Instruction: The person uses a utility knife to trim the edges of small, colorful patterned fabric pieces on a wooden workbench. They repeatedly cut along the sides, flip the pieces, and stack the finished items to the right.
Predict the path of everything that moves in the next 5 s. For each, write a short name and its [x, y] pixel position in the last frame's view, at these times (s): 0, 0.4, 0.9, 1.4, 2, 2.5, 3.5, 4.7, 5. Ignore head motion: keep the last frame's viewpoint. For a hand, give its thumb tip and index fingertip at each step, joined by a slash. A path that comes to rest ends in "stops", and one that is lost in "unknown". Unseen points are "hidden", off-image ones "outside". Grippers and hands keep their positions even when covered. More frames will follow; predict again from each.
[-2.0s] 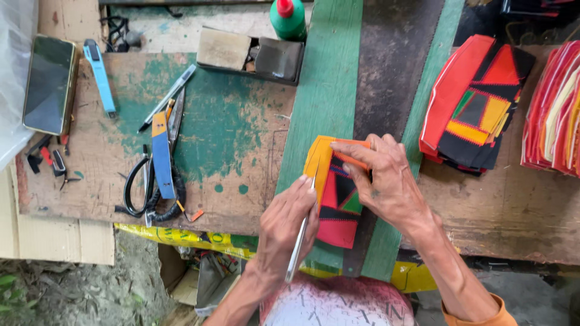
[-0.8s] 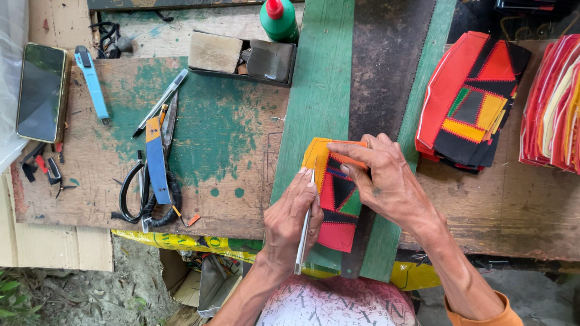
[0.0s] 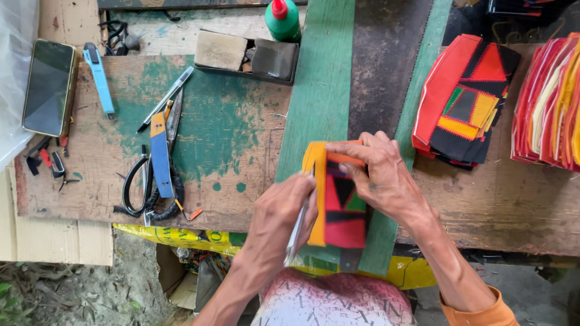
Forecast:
silver utility knife: [299, 222] [276, 256] [278, 210] [287, 221] [292, 221] [296, 220] [302, 224] [296, 226] [300, 219]
patchwork fabric piece with yellow edge: [335, 194] [330, 210] [321, 195] [324, 194] [327, 194] stops
left hand: [309, 200]/[308, 188] [290, 224]/[291, 208] [293, 191]/[293, 175] [302, 198]/[298, 185] [305, 198]/[304, 184] [309, 200]/[309, 186] stops
right hand: [343, 168]/[327, 147] [335, 172]/[332, 149] [334, 163]/[336, 141] [335, 177]/[332, 152] stops

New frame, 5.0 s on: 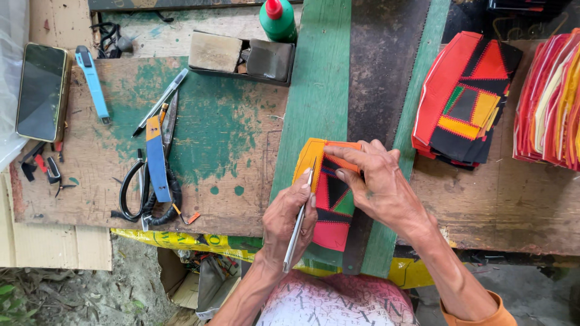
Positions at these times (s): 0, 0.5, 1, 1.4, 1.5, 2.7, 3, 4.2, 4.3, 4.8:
silver utility knife: [298, 221] [301, 221] [309, 225] [309, 225] [308, 223] [305, 224] [261, 221] [252, 201] [258, 186] [293, 188]
patchwork fabric piece with yellow edge: [328, 195] [329, 194] [331, 194] [331, 192] [331, 192] [327, 200] [338, 196] outside outside outside
left hand: [309, 202]/[307, 186] [310, 200]/[310, 187] [318, 200]/[316, 185] [319, 201]/[317, 190] [318, 203]/[317, 193] [314, 203]/[313, 191] [276, 201]/[272, 191] [259, 169]/[252, 159] [273, 166]/[264, 154] [308, 171]/[298, 153]
right hand: [337, 176]/[327, 150] [339, 176]/[327, 150] [339, 175]/[329, 149] [340, 174]/[328, 149] [341, 174]/[329, 149] [339, 177]/[325, 154] [354, 174]/[353, 136] outside [441, 182]/[439, 168] [284, 226]/[288, 225]

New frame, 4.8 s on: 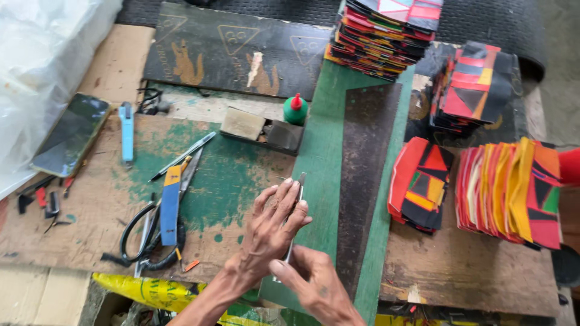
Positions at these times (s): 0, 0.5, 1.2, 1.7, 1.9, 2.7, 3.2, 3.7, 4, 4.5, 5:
silver utility knife: [291, 231] [277, 193] [263, 155] [226, 134] [206, 107] [212, 120] [257, 150] [260, 157] [265, 158] [267, 166] [267, 168]
patchwork fabric piece with red edge: [420, 183] [420, 183] [420, 183] [420, 183] [420, 183] [420, 183] [415, 176] [422, 170] [371, 180] [317, 212] [311, 212]
left hand: [305, 217]/[303, 197] [275, 183]/[285, 177] [268, 155]/[267, 150] [239, 130]/[230, 125] [216, 102]/[209, 103] [226, 120]/[223, 120] [269, 156]/[268, 151] [267, 156]/[268, 167] [269, 146]/[271, 165] [265, 148]/[271, 166] [273, 163]/[268, 158]
right hand: [280, 267]/[280, 271] [305, 245]/[288, 248] [399, 168]/[414, 124] [395, 164]/[407, 126] [327, 163]/[326, 150] [308, 174]/[311, 144] [405, 163]/[429, 120] [429, 157]/[443, 143] [406, 187]/[418, 170] [333, 242]/[345, 222] [322, 258]/[332, 225]

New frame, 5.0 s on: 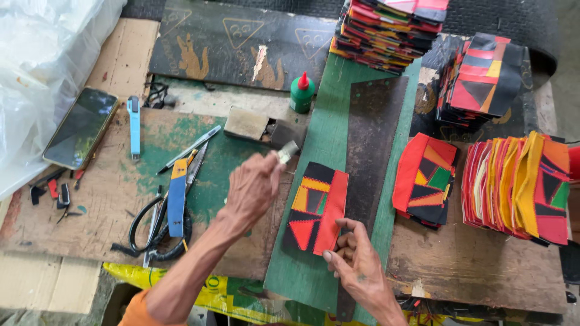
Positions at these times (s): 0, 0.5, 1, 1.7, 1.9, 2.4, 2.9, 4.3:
silver utility knife: [275, 165] [260, 187] [243, 194] [209, 252] [224, 256] [301, 283] [292, 281] [288, 284]
dark handsaw blade: [368, 176] [368, 176] [368, 176] [368, 176] [368, 176] [364, 184] [349, 178] [350, 173]
left hand: [280, 160]/[275, 156] [267, 176]/[259, 192] [244, 199]/[243, 176] [222, 248]/[233, 231] [221, 237]/[244, 241] [324, 277]/[328, 288] [312, 282]/[305, 289] [309, 281]/[307, 292]
right hand: [326, 253]/[337, 222] [329, 249]/[340, 223] [321, 254]/[325, 225] [361, 293]/[367, 280] outside outside [334, 209]/[339, 183] [329, 212]/[335, 183]

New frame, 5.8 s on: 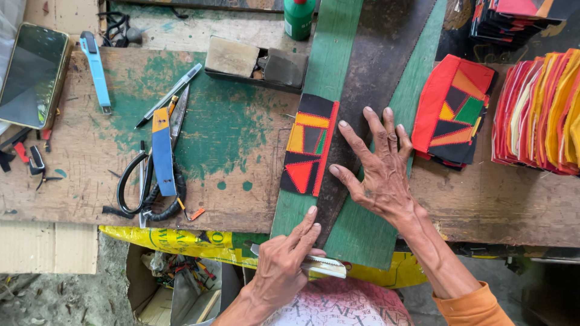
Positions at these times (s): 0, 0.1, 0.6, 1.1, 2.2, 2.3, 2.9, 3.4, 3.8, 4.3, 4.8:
silver utility knife: [302, 261] [301, 261] [301, 260] [300, 262] [289, 261] [282, 258] [304, 163] [311, 161] [319, 163] [322, 163] [322, 167]
left hand: [313, 256]/[315, 227] [313, 255]/[315, 227] [307, 257]/[315, 229] [308, 257]/[316, 230] [305, 232]/[299, 214] [299, 229]/[293, 215] [321, 144]/[320, 131] [328, 140]/[326, 127] [337, 137]/[331, 125] [338, 137]/[333, 128] [338, 145]/[333, 136]
right hand: [334, 171]/[343, 126] [334, 171]/[343, 126] [333, 172]/[343, 127] [334, 173]/[343, 130] [330, 184]/[340, 128] [331, 187]/[341, 127] [332, 181]/[342, 124] [335, 180]/[344, 123] [338, 181]/[342, 125] stops

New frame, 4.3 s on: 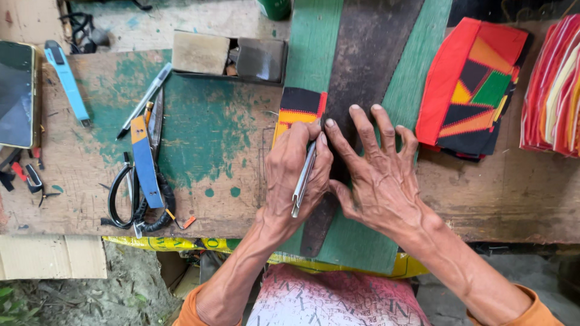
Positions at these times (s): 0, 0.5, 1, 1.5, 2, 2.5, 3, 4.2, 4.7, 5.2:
silver utility knife: [305, 174] [306, 179] [299, 245] [290, 248] [295, 176] [303, 178] [308, 180] [301, 248] [290, 244] [299, 178]
left hand: [323, 142]/[316, 132] [324, 150]/[317, 141] [310, 214]/[306, 197] [306, 217]/[305, 204] [314, 149]/[311, 135] [319, 145]/[315, 134] [325, 147]/[320, 141] [312, 218]/[310, 212] [308, 213]/[308, 201] [313, 154]/[310, 142]

